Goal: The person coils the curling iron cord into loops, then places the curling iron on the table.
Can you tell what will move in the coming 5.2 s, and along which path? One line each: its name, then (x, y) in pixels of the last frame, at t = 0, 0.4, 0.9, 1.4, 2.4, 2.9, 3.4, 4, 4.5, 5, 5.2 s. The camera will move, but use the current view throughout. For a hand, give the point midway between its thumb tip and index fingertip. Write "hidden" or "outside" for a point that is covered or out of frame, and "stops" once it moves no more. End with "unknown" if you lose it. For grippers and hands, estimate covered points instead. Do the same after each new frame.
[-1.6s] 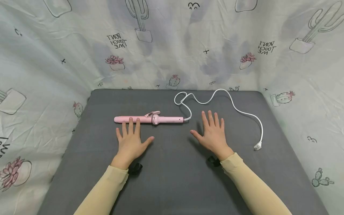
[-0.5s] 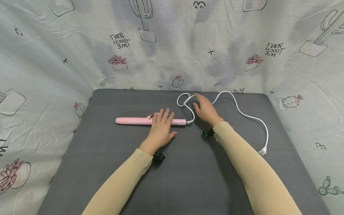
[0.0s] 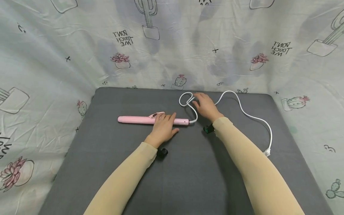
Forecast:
pink curling iron with white cord: (154, 120) (154, 122) (149, 121) (138, 117) (123, 116) (106, 113) (83, 111) (67, 123) (72, 123) (98, 118) (118, 117)
left hand: (176, 122) (174, 127) (168, 121) (156, 106) (142, 105) (115, 92) (82, 87) (60, 88) (70, 89) (101, 91) (126, 94)
right hand: (192, 98) (194, 105) (205, 111) (222, 119) (233, 129) (258, 125) (327, 112) (336, 118) (261, 135) (244, 128) (228, 118)

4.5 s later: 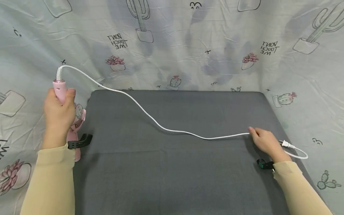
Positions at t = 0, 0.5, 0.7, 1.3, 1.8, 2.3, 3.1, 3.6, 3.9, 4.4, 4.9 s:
pink curling iron with white cord: (69, 124) (95, 120) (114, 118) (140, 128) (139, 127) (138, 126) (144, 132) (149, 125) (149, 115) (149, 123) (151, 130)
left hand: (65, 92) (97, 92) (121, 95) (158, 118) (156, 116) (151, 114) (155, 123) (161, 116) (164, 110) (165, 124) (166, 135)
right hand: (254, 131) (238, 125) (221, 116) (173, 103) (173, 108) (189, 102) (209, 95) (184, 113) (180, 120) (183, 122) (187, 121)

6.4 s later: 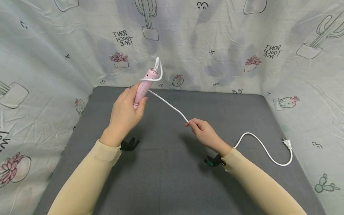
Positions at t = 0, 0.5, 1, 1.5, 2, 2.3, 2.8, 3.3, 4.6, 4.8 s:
pink curling iron with white cord: (134, 109) (126, 112) (133, 117) (148, 126) (151, 127) (149, 126) (150, 121) (150, 121) (154, 124) (154, 123)
left hand: (141, 91) (137, 95) (152, 116) (165, 133) (165, 128) (159, 118) (159, 113) (158, 114) (165, 121) (164, 118)
right hand: (186, 125) (202, 124) (192, 120) (186, 107) (180, 114) (176, 123) (183, 126) (192, 122) (181, 131) (180, 136)

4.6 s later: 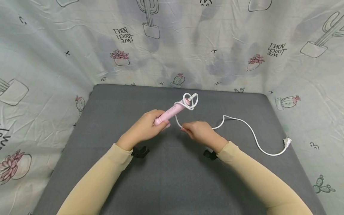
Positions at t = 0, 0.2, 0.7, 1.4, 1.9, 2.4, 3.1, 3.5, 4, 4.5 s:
pink curling iron with white cord: (155, 124) (154, 123) (151, 127) (153, 131) (149, 116) (148, 111) (155, 125) (157, 128) (158, 127) (159, 125)
left hand: (166, 121) (165, 118) (166, 130) (163, 135) (158, 114) (157, 105) (169, 127) (170, 132) (169, 132) (170, 126)
right hand: (182, 131) (180, 136) (180, 134) (180, 126) (179, 125) (182, 138) (180, 129) (183, 125) (185, 117) (182, 117)

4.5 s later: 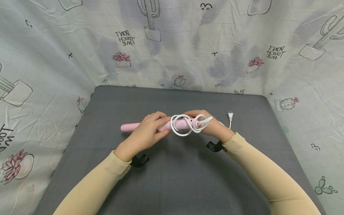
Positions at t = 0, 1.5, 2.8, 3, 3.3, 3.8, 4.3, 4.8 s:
pink curling iron with white cord: (160, 126) (164, 122) (139, 104) (144, 114) (155, 128) (160, 138) (156, 120) (146, 107)
left hand: (170, 127) (169, 122) (143, 102) (151, 112) (162, 129) (167, 140) (160, 118) (148, 104)
right hand: (182, 119) (183, 127) (199, 136) (194, 132) (194, 118) (196, 109) (180, 129) (171, 147)

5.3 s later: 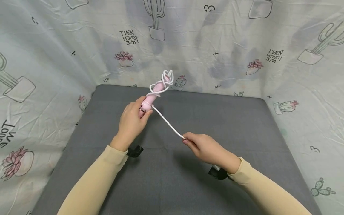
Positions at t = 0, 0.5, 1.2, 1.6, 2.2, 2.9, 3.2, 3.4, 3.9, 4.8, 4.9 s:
pink curling iron with white cord: (144, 108) (150, 127) (165, 143) (165, 139) (155, 120) (153, 115) (155, 121) (158, 134) (165, 143) (163, 131) (163, 129)
left hand: (146, 105) (157, 126) (172, 148) (170, 141) (156, 120) (153, 115) (156, 121) (162, 134) (169, 148) (168, 133) (167, 130)
right hand: (182, 144) (185, 127) (196, 104) (194, 119) (183, 138) (179, 150) (180, 143) (185, 134) (187, 120) (179, 136) (177, 138)

